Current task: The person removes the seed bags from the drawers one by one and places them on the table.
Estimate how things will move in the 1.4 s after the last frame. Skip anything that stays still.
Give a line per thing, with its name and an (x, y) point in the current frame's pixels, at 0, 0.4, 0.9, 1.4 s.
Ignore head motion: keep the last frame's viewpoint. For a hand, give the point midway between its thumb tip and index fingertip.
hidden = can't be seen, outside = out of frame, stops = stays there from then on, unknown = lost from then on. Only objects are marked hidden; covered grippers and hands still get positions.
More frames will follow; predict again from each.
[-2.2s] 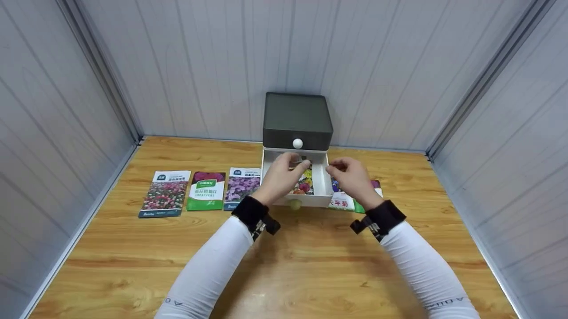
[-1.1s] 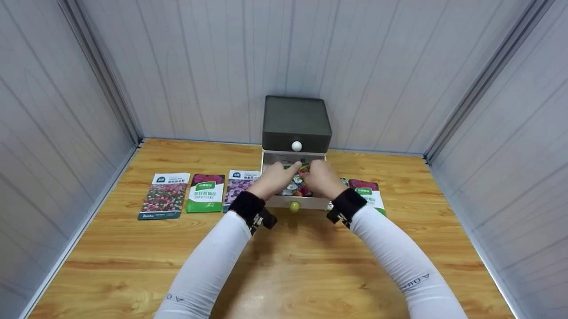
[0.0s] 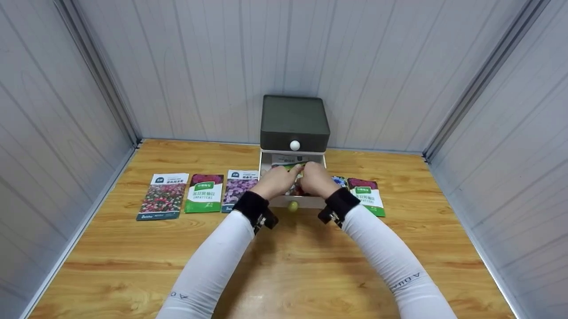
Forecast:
left hand: (292, 174) (291, 173) (285, 173) (280, 169)
right hand: (301, 179) (304, 177) (304, 173) (305, 167)

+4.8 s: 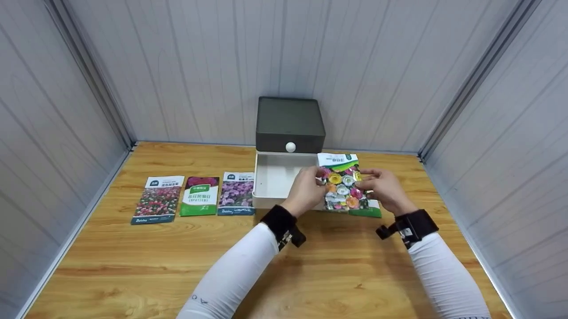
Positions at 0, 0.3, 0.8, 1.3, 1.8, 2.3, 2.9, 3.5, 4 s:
multicolored flower seed packet: (342, 183) (349, 183) (361, 187) (368, 190) (380, 193) (396, 197) (400, 201) (398, 202) (395, 203)
left hand: (324, 179) (331, 181) (341, 186) (351, 192) (364, 207) (358, 215) (352, 218) (354, 220) (345, 195)
right hand: (354, 177) (361, 179) (372, 183) (380, 186) (391, 190) (407, 193) (411, 200) stops

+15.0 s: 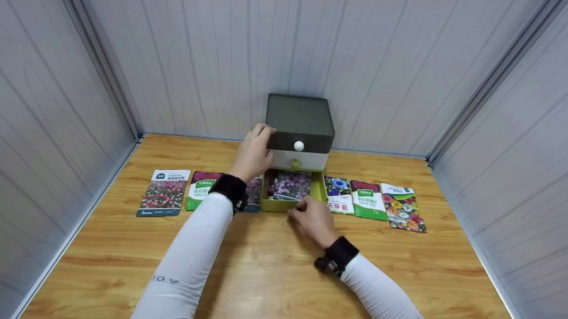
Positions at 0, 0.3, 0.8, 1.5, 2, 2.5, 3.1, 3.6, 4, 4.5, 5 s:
left hand: (271, 138) (270, 138) (270, 138) (270, 139) (268, 142) (275, 166) (282, 176) (288, 184) (289, 189) stops
right hand: (290, 209) (290, 211) (290, 214) (289, 216) (297, 208) (304, 189) stops

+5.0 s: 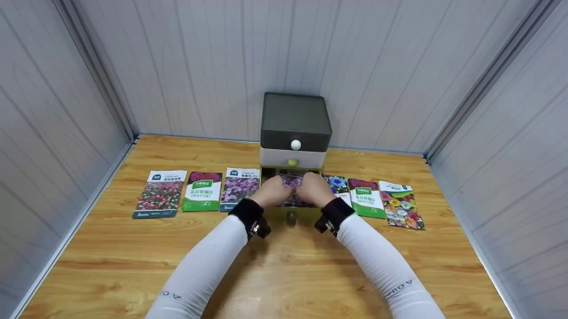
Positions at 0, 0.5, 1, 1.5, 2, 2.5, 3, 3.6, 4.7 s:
purple flower seed packet: (292, 188) (292, 188) (290, 189) (291, 193) (288, 200) (281, 210) (268, 221) (254, 232) (236, 244)
left hand: (287, 188) (276, 184) (269, 189) (271, 194) (268, 196) (258, 204) (245, 214) (232, 226) (215, 237)
right hand: (299, 188) (309, 185) (308, 188) (304, 192) (300, 195) (294, 203) (282, 214) (270, 225) (252, 238)

